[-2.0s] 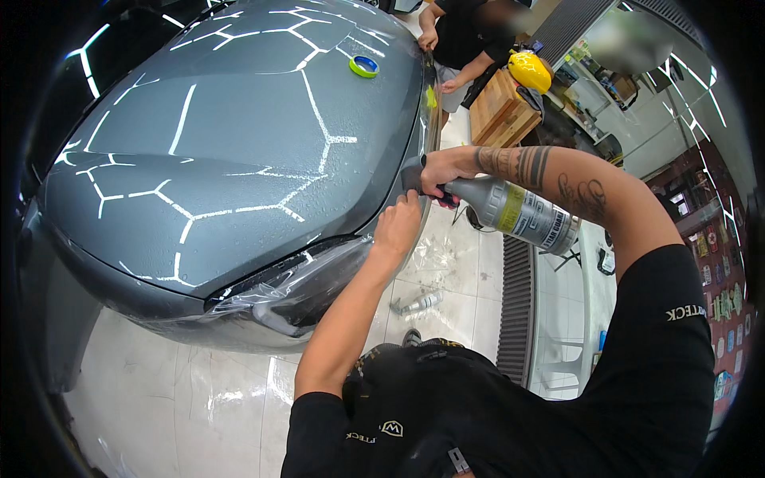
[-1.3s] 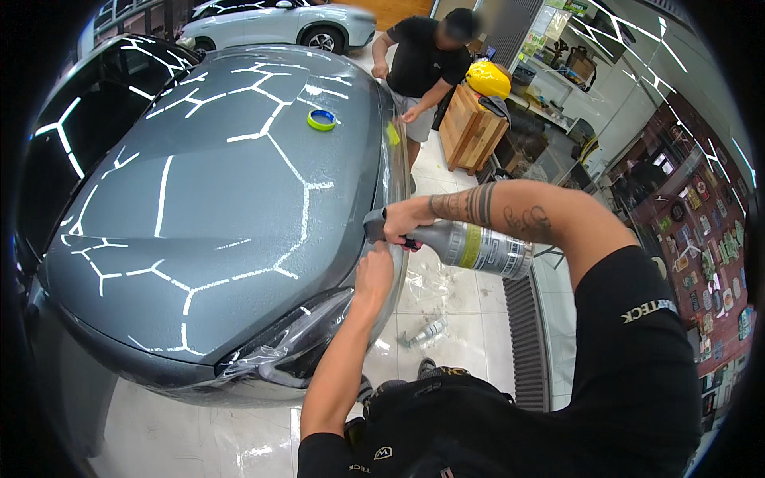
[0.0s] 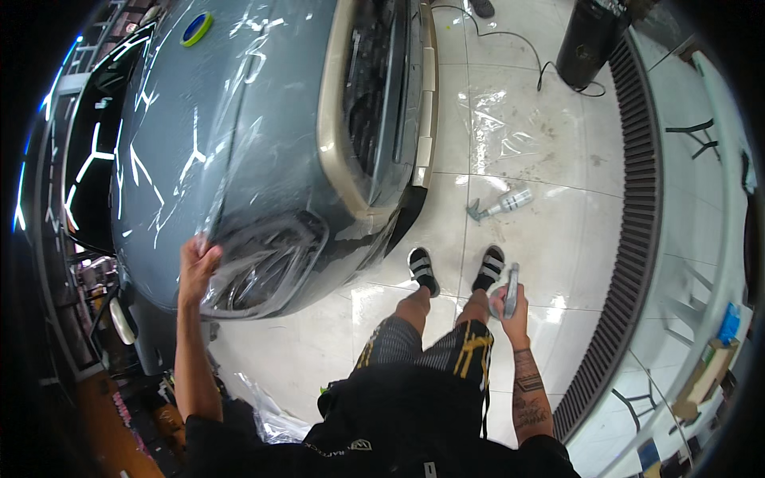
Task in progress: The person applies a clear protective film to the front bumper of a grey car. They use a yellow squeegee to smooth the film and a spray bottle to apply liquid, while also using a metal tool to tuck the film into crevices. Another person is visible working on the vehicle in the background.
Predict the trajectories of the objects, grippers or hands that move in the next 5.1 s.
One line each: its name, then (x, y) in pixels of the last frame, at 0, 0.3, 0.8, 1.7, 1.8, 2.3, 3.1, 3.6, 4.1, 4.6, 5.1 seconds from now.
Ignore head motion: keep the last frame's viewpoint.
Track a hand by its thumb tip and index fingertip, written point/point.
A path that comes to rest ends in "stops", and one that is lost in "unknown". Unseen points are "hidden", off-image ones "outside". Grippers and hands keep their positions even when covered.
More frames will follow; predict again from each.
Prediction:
grey spray bottle with yellow label: (507, 295) (521, 274) (505, 274) (505, 274) (505, 274) (505, 274) (505, 274) (505, 274) hidden hidden hidden
clear protective film: (281, 197) (287, 180) (296, 197) (296, 195) (305, 189) (289, 197) (282, 201) (268, 199) (231, 245) (230, 270) (239, 266)
left hand: (215, 244)/(204, 256) (226, 210)/(225, 217) (247, 214)/(241, 223) (212, 214)/(222, 218) (214, 211)/(223, 225) (203, 220)/(211, 234) (208, 220)/(201, 228) (203, 226)/(197, 236) (202, 246)/(199, 256) (197, 276)/(205, 282) (206, 267)/(208, 280)
right hand: (487, 307)/(500, 291) (523, 295)/(526, 287) (472, 248)/(477, 238) (366, 162)/(363, 168) (364, 159)/(361, 166) (363, 166)/(361, 178) (356, 167)/(358, 171) (335, 148)/(337, 139) (202, 243)/(203, 238) (199, 263)/(201, 252) (201, 268)/(203, 250)

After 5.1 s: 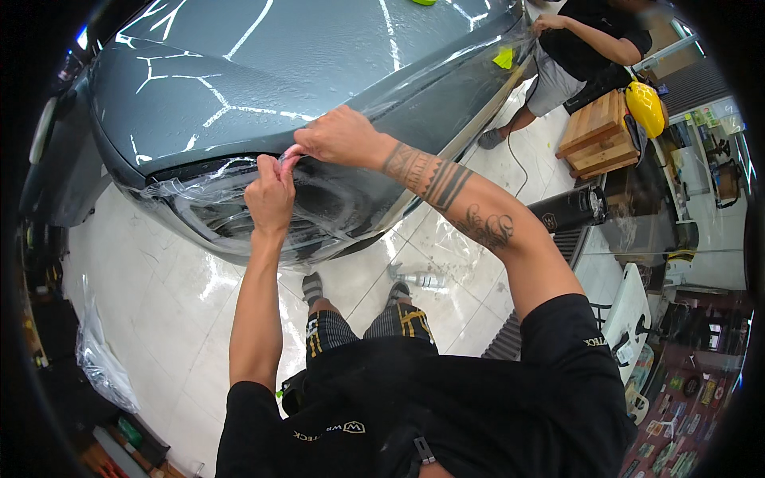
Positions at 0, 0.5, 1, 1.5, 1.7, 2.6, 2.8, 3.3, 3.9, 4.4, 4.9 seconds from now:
yellow squeegee: hidden hidden hidden hidden hidden hidden hidden hidden (382, 329) (343, 279) (292, 241)
clear protective film: (344, 191) (345, 177) (410, 141) (384, 171) (371, 172) (396, 157) (386, 166) (368, 175) (366, 175) (363, 161) (379, 177)
left hand: (295, 157)/(277, 169) (290, 153)/(279, 167) (321, 126)/(307, 145) (302, 132)/(288, 157) (296, 132)/(283, 156) (305, 126)/(291, 150) (300, 136)/(285, 159) (292, 142)/(280, 164) (284, 148)/(271, 171) (292, 133)/(280, 153) (321, 142)/(307, 156)
right hand: (295, 154)/(316, 142) (291, 151)/(314, 140) (338, 111)/(346, 87) (480, 270)/(483, 267) (486, 295)/(488, 292) (375, 328)/(370, 324) (384, 320)/(384, 316) (367, 342)/(367, 339) (401, 319)/(395, 319) (322, 241)/(317, 245) (289, 213)/(310, 203)

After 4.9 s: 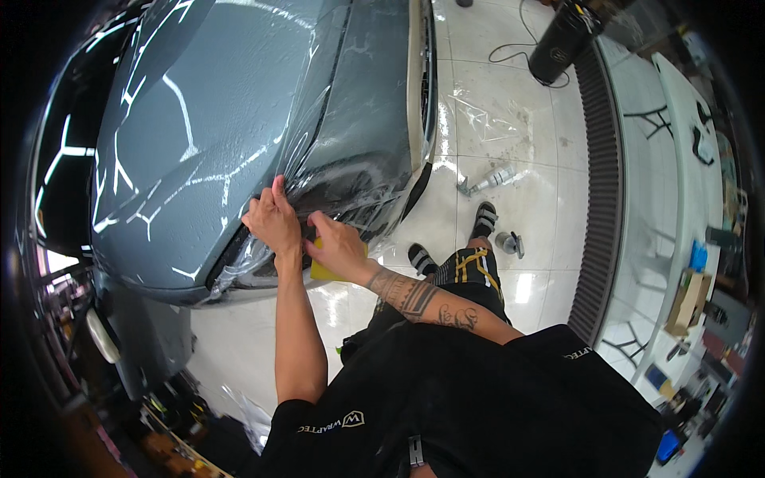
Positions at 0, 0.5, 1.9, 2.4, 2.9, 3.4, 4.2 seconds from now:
yellow squeegee: (323, 262) (345, 245) (335, 225) (337, 236) (349, 239) (339, 233) (320, 220)
clear protective film: (347, 161) (355, 152) (350, 142) (354, 140) (358, 134) (357, 143) (361, 129)
left hand: (279, 180)/(281, 196) (294, 172)/(287, 193) (292, 180)/(285, 189) (317, 117)/(303, 127) (313, 107)/(299, 120) (318, 114)/(301, 119) (381, 130)/(365, 75)
right hand: (304, 244)/(313, 225) (297, 225)/(321, 221) (302, 210)/(305, 211) (293, 225)/(299, 231) (299, 237)/(304, 238) (293, 240)/(296, 242) (278, 214)/(274, 204)

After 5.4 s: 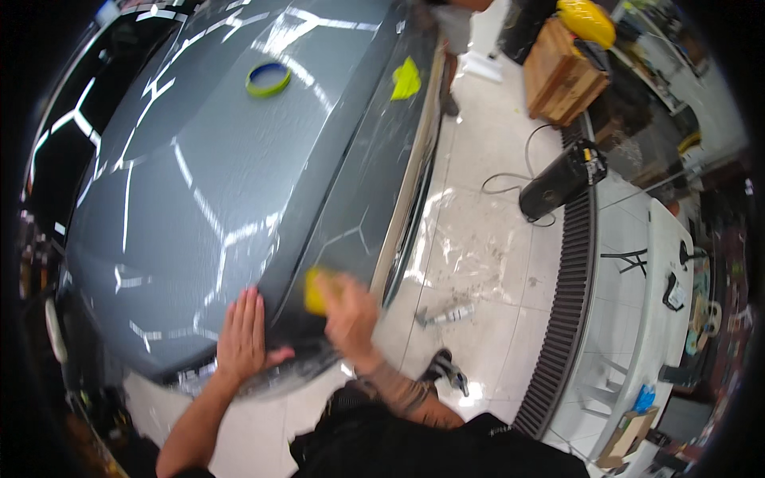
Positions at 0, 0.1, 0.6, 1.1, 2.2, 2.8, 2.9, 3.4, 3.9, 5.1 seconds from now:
yellow squeegee: (319, 290) (311, 329) (375, 254) (420, 228) (425, 335) (259, 352) (293, 356) (334, 385) (297, 370) outside
left hand: (290, 354)/(256, 298) (302, 345)/(268, 288) (300, 358)/(258, 293) (302, 348)/(265, 279) (316, 364)/(297, 318) (266, 345)/(267, 317) (243, 346)/(252, 328) (230, 337)/(230, 327) (228, 342)/(225, 332) (216, 366)/(200, 361)
right hand: (335, 293)/(325, 274) (334, 338)/(318, 325) (373, 261)/(372, 252) (410, 223)/(408, 208) (414, 327)/(419, 314) (282, 387)/(279, 374) (308, 384)/(303, 367) (332, 354)/(322, 344) (318, 325)/(324, 316) (267, 395)/(254, 383)

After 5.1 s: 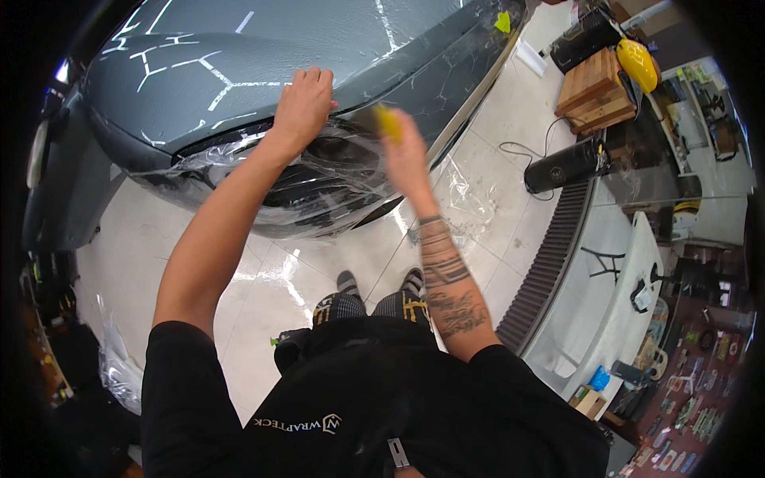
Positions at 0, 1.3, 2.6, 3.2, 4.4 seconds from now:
grey spray bottle with yellow label: hidden (445, 299) (345, 227) (346, 224) (354, 217)
yellow squeegee: (387, 124) (135, 315) stops
clear protective film: (356, 146) (356, 146) (375, 129) (406, 128) (414, 121)
left hand: (333, 101)/(327, 86) (335, 103)/(325, 98) (348, 104)/(342, 100) (369, 102)/(367, 94) (370, 103)/(370, 94)
right hand: (386, 134)/(390, 111) (450, 310)/(449, 304) (283, 158)/(301, 143) (316, 134)/(341, 130) (333, 130)/(344, 132)

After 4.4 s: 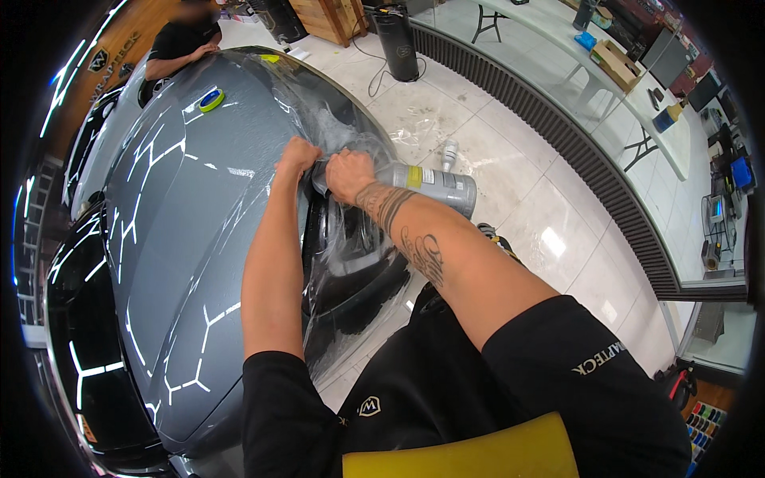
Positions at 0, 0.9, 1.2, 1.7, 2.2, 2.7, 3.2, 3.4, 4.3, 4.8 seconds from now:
grey spray bottle with yellow label: (424, 188) (464, 174) (506, 190) (508, 203) (503, 212) stops
yellow squeegee: (460, 454) (460, 454) (460, 454) (460, 454) (587, 221) (367, 156) (320, 201) (313, 231) (330, 238) (328, 173)
clear protective film: (347, 137) (342, 166) (337, 173) (350, 152) (351, 164) (350, 164) (348, 187) (356, 164) (349, 155) (349, 155)
left hand: (324, 150)/(314, 153) (309, 165)/(304, 165) (321, 163)/(317, 168) (332, 122)/(327, 145) (325, 141)/(321, 158) (315, 143)/(314, 156) (311, 147)/(312, 159) (307, 156)/(307, 167) (322, 169)/(286, 128) (330, 149)/(286, 121)
right hand: (341, 177)/(346, 169) (474, 186)/(457, 169) (512, 207)/(502, 193) (514, 205)/(517, 209) (515, 59)/(503, 52) (386, 104)/(374, 96) (338, 135)/(325, 121) (332, 148)/(316, 131) (371, 147)/(357, 142) (364, 105)/(359, 105)

